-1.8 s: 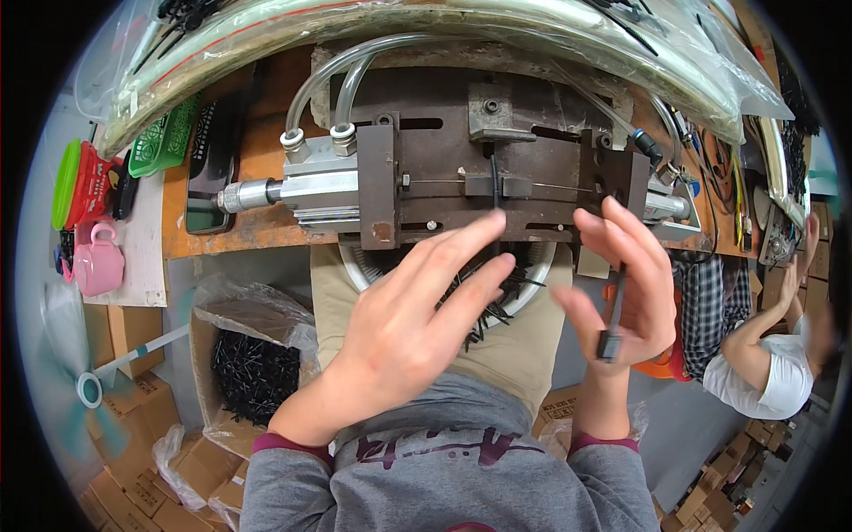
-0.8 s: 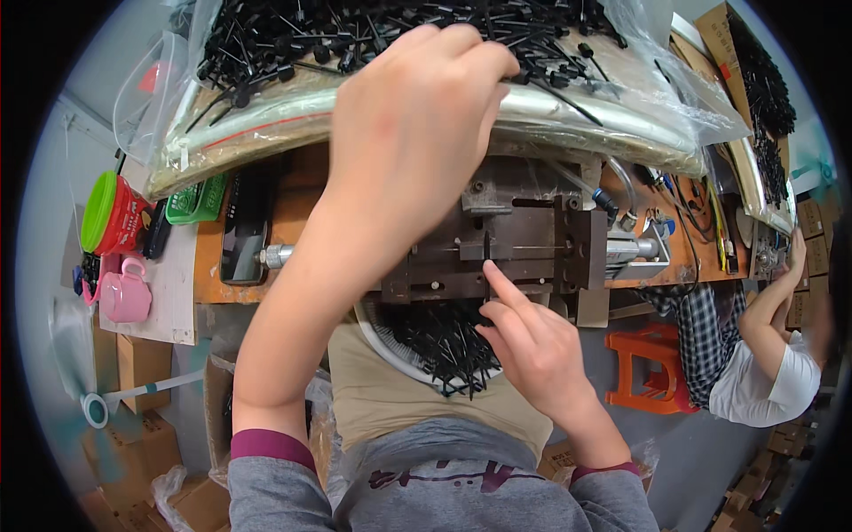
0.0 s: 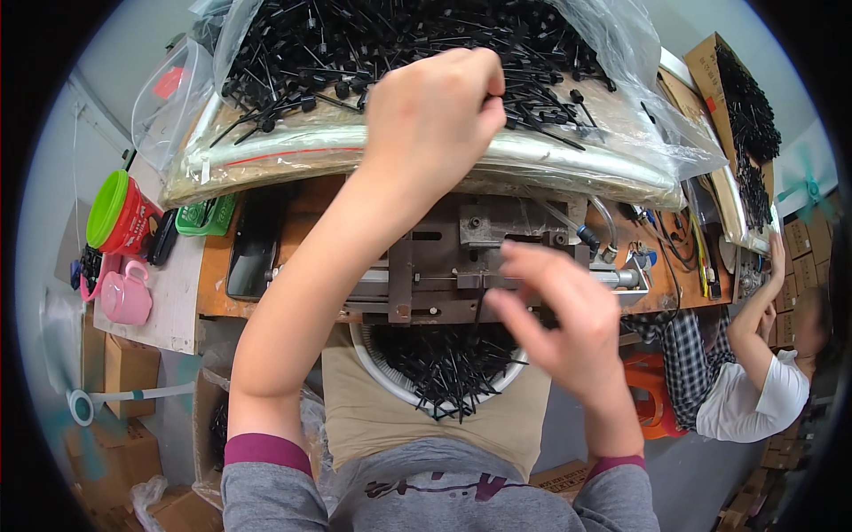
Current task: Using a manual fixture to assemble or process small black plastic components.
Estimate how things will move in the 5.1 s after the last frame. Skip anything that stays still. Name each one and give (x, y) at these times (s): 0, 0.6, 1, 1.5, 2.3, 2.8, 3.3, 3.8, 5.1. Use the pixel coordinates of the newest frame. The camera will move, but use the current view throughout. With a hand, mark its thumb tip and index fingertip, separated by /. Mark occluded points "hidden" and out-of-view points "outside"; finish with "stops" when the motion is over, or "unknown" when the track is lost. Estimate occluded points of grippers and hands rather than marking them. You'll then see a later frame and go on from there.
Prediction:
black plastic stem with cap: hidden (481, 252) (482, 274) (484, 266) hidden hidden hidden hidden hidden
bunch of black plastic stems: hidden (464, 94) (508, 56) (619, 45) (603, 241) (609, 273) (618, 275) (578, 352) (574, 348)
black plastic stem with cap: hidden hidden hidden hidden (486, 279) (482, 273) (480, 300) hidden hidden
left hand: (491, 98)/(482, 89) (469, 348)/(484, 319) (478, 348)/(484, 326) (476, 342)/(479, 323) (480, 364)/(487, 341) (477, 342)/(484, 319) (486, 377)/(485, 343) (480, 342)/(482, 320) (471, 346)/(479, 321)
right hand: (497, 298)/(514, 274) (494, 106)/(467, 75) (526, 77)/(525, 51) (608, 45)/(599, 37) (595, 238)/(584, 231) (605, 278)/(592, 273) (607, 277)/(601, 263) (556, 330)/(563, 307) (557, 322)/(570, 311)

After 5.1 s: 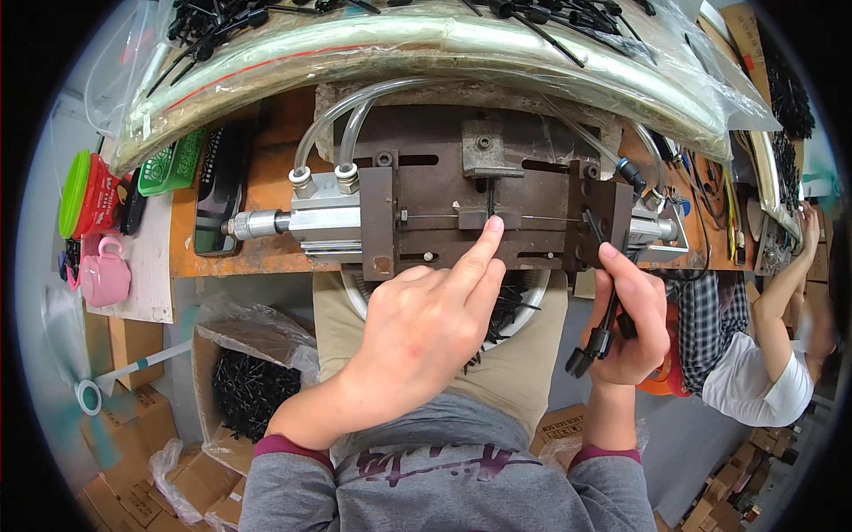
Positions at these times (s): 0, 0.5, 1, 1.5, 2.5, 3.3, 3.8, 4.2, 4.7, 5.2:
bunch of black plastic stems: (606, 317) (556, 323) (618, 309) (555, 293) hidden hidden hidden hidden hidden hidden
black plastic stem with cap: (491, 206) (490, 241) hidden hidden hidden hidden hidden hidden hidden hidden
black plastic stem with cap: hidden (540, 330) (490, 207) (491, 244) hidden hidden hidden hidden hidden hidden
black plastic stem with cap: hidden hidden hidden (548, 331) (492, 239) hidden hidden hidden hidden hidden
black plastic stem with cap: hidden hidden hidden hidden (543, 232) (494, 237) hidden hidden hidden hidden
black plastic stem with cap: hidden hidden hidden hidden hidden (459, 31) (490, 206) (488, 203) (486, 203) hidden
bunch of black plastic stems: hidden hidden hidden hidden hidden hidden outside (500, 8) outside (575, 179)
left hand: (477, 299)/(486, 270) (520, 362)/(536, 325) (476, 299)/(485, 270) (514, 375)/(541, 345) (506, 84)/(521, 58) (433, 124)/(425, 79) (486, 304)/(490, 283) (480, 294)/(483, 273) (479, 291)/(483, 274) (490, 313)/(508, 269)
right hand: (585, 278)/(605, 269) (550, 299)/(560, 270) (614, 267)/(622, 251) (547, 264)/(561, 231) (522, 309)/(535, 287) (519, 195)/(543, 166) (522, 11)/outside (538, 16)/outside outside (543, 189)/(527, 193)

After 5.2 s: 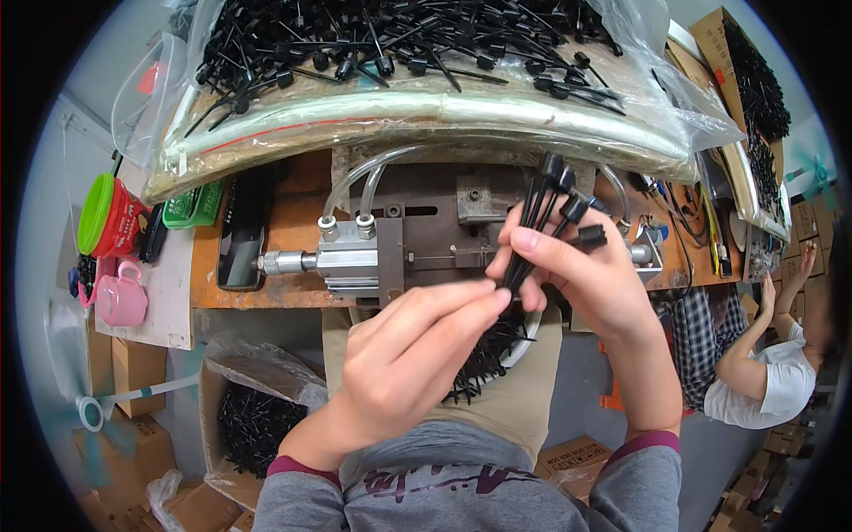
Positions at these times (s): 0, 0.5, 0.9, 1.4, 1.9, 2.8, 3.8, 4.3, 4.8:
bunch of black plastic stems: (546, 219) (612, 241) (621, 318) (539, 326) (571, 336) (585, 331) hidden hidden hidden
black plastic stem with cap: hidden (490, 270) (482, 250) (483, 278) hidden hidden hidden hidden hidden
black plastic stem with cap: hidden hidden hidden (520, 345) (483, 249) hidden hidden hidden hidden
black plastic stem with cap: hidden hidden hidden hidden hidden hidden (577, 319) (534, 293) (481, 250)
left hand: (484, 334)/(495, 294) (478, 348)/(487, 319) (482, 325)/(487, 302) (507, 378)/(516, 341) (480, 327)/(484, 300) (480, 325)/(484, 303) (479, 326)/(481, 302) (463, 238)/(470, 204) (439, 66)/(444, 65)
right hand: (520, 230)/(509, 235) (576, 238)/(560, 232) (563, 286)/(578, 265) (531, 308)/(520, 279) (536, 308)/(556, 293) (552, 299)/(561, 285) (526, 374)/(588, 260) (520, 329)/(533, 308) (478, 322)/(487, 308)

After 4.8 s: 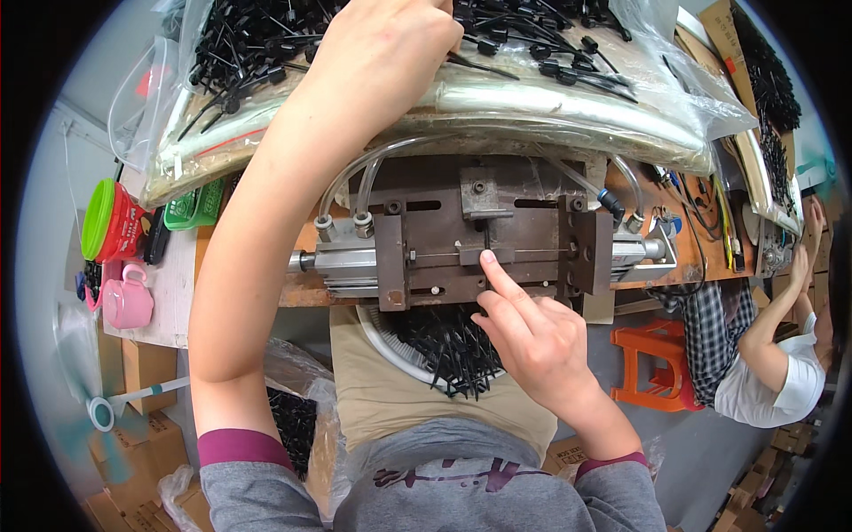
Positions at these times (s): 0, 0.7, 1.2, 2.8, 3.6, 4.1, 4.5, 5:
black plastic stem with cap: (473, 65) (472, 180) (470, 255) hidden hidden hidden hidden hidden
bunch of black plastic stems: hidden (584, 68) (574, 62) (577, 321) (558, 336) (588, 333) (619, 351) (577, 341)
black plastic stem with cap: hidden hidden hidden hidden (529, 353) (483, 263) (489, 246) (492, 277)
left hand: (437, 54)/(442, 53) (458, 289)/(509, 172) (482, 340)/(473, 316) (483, 349)/(493, 321) (513, 374)/(520, 325) (484, 344)/(496, 308) (488, 325)/(493, 297) (524, 388)/(515, 330)
right hand: (485, 319)/(494, 306) (595, 80)/(589, 40) (596, 82)/(576, 55) (560, 287)/(558, 263) (542, 313)/(537, 298) (571, 296)/(566, 284) (565, 328)/(591, 307) (537, 340)/(543, 313)

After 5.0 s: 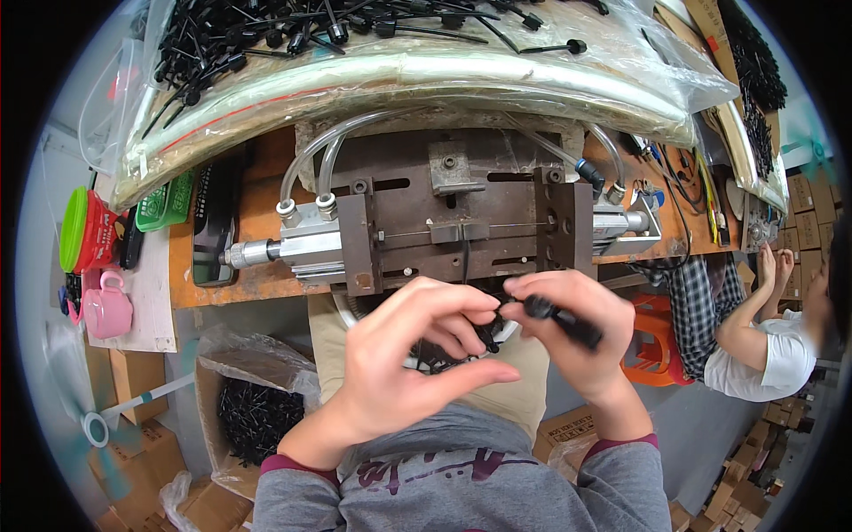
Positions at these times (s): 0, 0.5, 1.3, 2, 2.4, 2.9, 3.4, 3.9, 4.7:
bunch of black plastic stems: (559, 319) (586, 294) (517, 336) (588, 316) (554, 314) hidden hidden hidden hidden
black plastic stem with cap: (487, 332) (457, 237) (464, 262) hidden hidden hidden hidden hidden hidden
black plastic stem with cap: hidden hidden (486, 277) (460, 222) (463, 279) hidden hidden hidden hidden
black plastic stem with cap: hidden hidden hidden hidden (493, 302) (461, 220) (447, 257) hidden hidden
black plastic stem with cap: hidden hidden hidden hidden hidden (581, 293) (486, 259) (464, 219) (465, 220)
bunch of black plastic stems: hidden hidden hidden hidden hidden hidden hidden (360, 31) outside
left hand: (506, 371)/(491, 310) (462, 322)/(466, 294) (496, 354)/(499, 317) (467, 309)/(466, 278) (491, 361)/(487, 316) (471, 304)/(465, 279) (481, 333)/(480, 299) (469, 305)/(465, 282) (474, 310)/(468, 289)
right hand: (517, 319)/(521, 290) (537, 296)/(542, 248) (497, 345)/(494, 328) (567, 317)/(574, 301) (526, 305)/(525, 284) (560, 297)/(562, 281) (479, 229)/(486, 220) (333, 35)/(365, 4) outside

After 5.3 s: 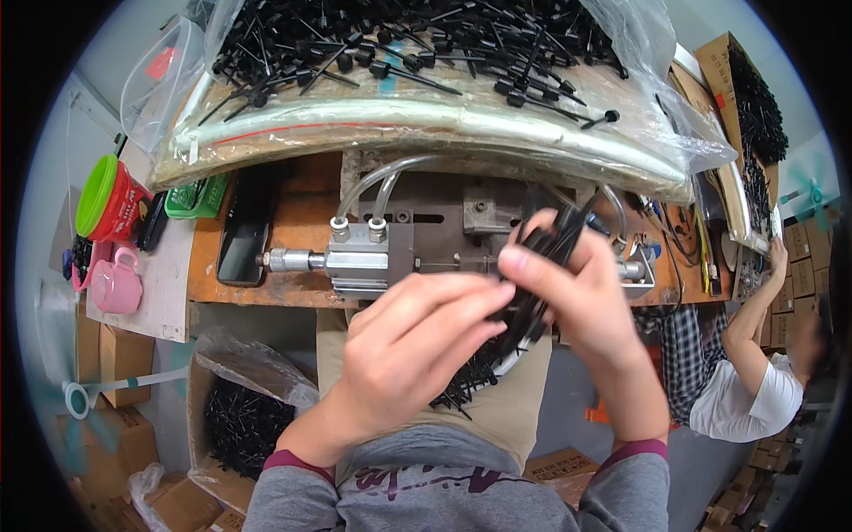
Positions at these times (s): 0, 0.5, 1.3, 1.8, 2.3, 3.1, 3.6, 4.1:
bunch of black plastic stems: (543, 273) (604, 326) (531, 340) (593, 317) (596, 323) (540, 334) (545, 311) (574, 321)
black plastic stem with cap: hidden hidden (520, 320) (487, 261) (484, 261) hidden hidden hidden
left hand: (488, 329)/(501, 289) (481, 335)/(485, 311) (510, 381)/(514, 346) (474, 337)/(482, 312) (472, 337)/(478, 315) (512, 377)/(521, 337) (469, 341)/(498, 300) (489, 386)/(493, 346)
right hand: (503, 252)/(510, 262) (565, 334)/(582, 306) (524, 352)/(521, 322) (583, 312)/(587, 292) (610, 316)/(589, 301) (522, 343)/(528, 305) (522, 316)/(517, 299) (580, 307)/(564, 300)

